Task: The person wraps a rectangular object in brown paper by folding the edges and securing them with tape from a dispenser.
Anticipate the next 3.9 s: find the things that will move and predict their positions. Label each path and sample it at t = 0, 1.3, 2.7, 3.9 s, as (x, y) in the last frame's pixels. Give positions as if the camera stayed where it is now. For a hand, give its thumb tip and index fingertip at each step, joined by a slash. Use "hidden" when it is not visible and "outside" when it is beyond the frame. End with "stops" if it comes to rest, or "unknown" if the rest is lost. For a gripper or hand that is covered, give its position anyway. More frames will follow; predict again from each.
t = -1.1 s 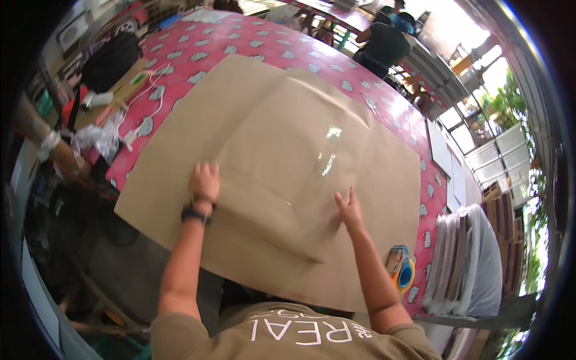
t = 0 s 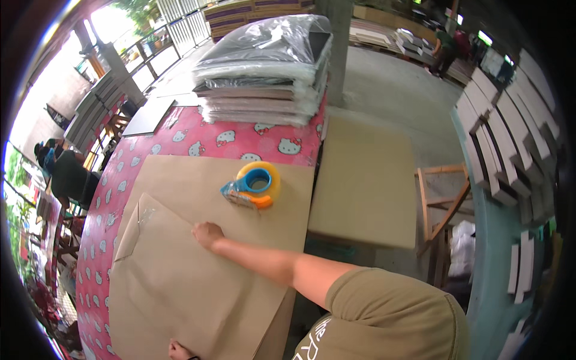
brown paper-wrapped rectangular package: (180, 283) (194, 287) (193, 290) (192, 296)
left hand: (168, 339)/(173, 340) (234, 340)/(227, 338) (220, 348)/(193, 336) (214, 341)/(207, 330)
right hand: (197, 231)/(201, 233) (253, 284)/(248, 266) (227, 320)/(221, 309) (240, 349)/(239, 345)

